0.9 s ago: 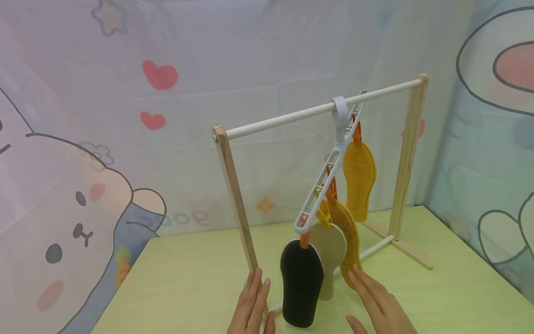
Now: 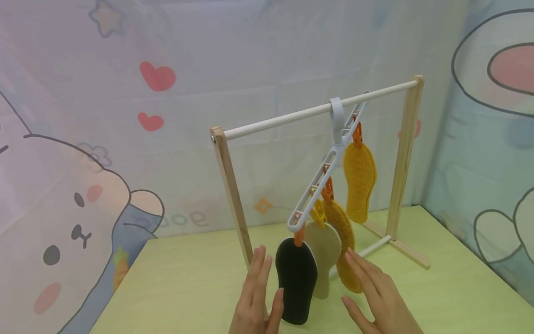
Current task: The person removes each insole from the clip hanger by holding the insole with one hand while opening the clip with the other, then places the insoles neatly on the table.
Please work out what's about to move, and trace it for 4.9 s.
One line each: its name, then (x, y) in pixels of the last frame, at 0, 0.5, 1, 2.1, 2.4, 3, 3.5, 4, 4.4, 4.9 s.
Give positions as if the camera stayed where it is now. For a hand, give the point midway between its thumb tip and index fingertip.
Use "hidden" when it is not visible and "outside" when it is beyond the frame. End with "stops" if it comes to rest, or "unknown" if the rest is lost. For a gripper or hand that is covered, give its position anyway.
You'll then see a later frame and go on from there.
black insole: (297, 279) (297, 279) (297, 279) (297, 279) (297, 279) (297, 279) (303, 285) (305, 288) stops
left hand: (276, 266) (279, 254) (283, 247) (286, 238) (287, 238) (286, 242) (287, 244) (289, 250) (293, 254) (292, 257)
right hand: (334, 269) (338, 256) (331, 246) (314, 240) (312, 238) (307, 234) (303, 231) (301, 229) stops

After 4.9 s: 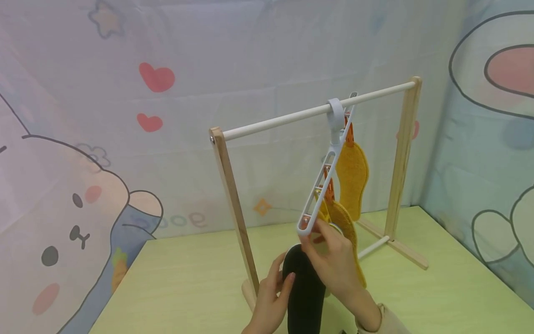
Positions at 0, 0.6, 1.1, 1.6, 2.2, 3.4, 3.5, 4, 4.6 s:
black insole: (305, 290) (306, 290) (305, 291) (306, 292) (305, 293) (295, 293) (295, 293) (293, 291) (288, 289)
left hand: (290, 257) (290, 259) (292, 262) (292, 264) (292, 263) (281, 262) (281, 261) (278, 260) (273, 260)

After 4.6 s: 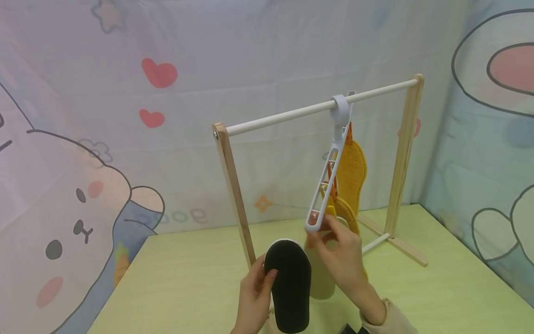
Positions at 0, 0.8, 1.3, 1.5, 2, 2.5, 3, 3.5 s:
black insole: (290, 284) (264, 276) (242, 274) (227, 272) (207, 266) (213, 266) (214, 271) hidden
left hand: (275, 256) (247, 251) (222, 250) (207, 248) (187, 242) (197, 239) (198, 242) unknown
right hand: (305, 225) (315, 225) (323, 221) (331, 219) (337, 221) (348, 221) (351, 224) unknown

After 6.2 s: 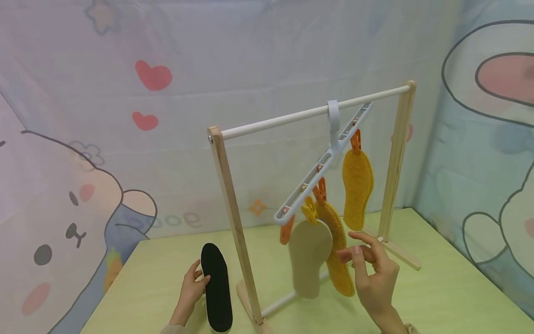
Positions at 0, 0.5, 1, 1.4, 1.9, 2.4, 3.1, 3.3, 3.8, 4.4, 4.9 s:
left hand: (207, 262) (207, 264) (208, 266) (211, 266) (209, 261) (206, 252) (204, 239) (206, 241) (224, 247) (255, 253) (283, 251)
right hand: (346, 236) (345, 236) (344, 236) (343, 237) (343, 236) (342, 236) (338, 235) (336, 233) (329, 229) (326, 226) (319, 220)

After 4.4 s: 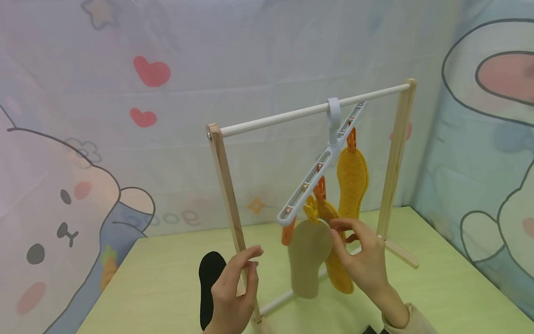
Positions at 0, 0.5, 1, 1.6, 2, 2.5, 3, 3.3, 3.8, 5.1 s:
beige insole: (308, 257) (308, 257) (308, 257) (308, 257) (310, 257) (310, 260) (309, 260) (309, 262) (308, 263) (311, 269)
left hand: (255, 252) (282, 250) (286, 241) (291, 238) (294, 239) (295, 242) (295, 245) stops
right hand: (326, 225) (319, 219) (316, 215) (314, 211) (313, 209) (308, 208) (304, 204) stops

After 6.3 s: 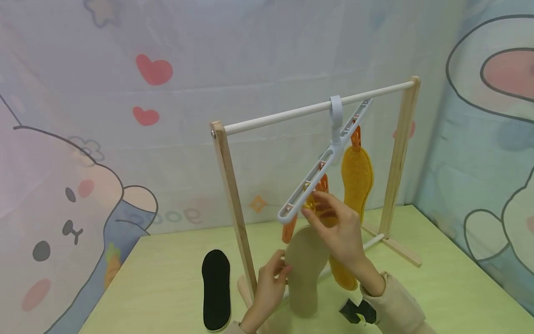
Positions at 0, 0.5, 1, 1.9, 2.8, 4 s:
beige insole: (305, 269) (305, 269) (308, 272) (305, 274) (286, 273) (248, 261)
left hand: (290, 257) (290, 257) (292, 259) (289, 262) (267, 261) (232, 251)
right hand: (303, 201) (304, 201) (307, 201) (323, 205) (326, 208) (327, 209)

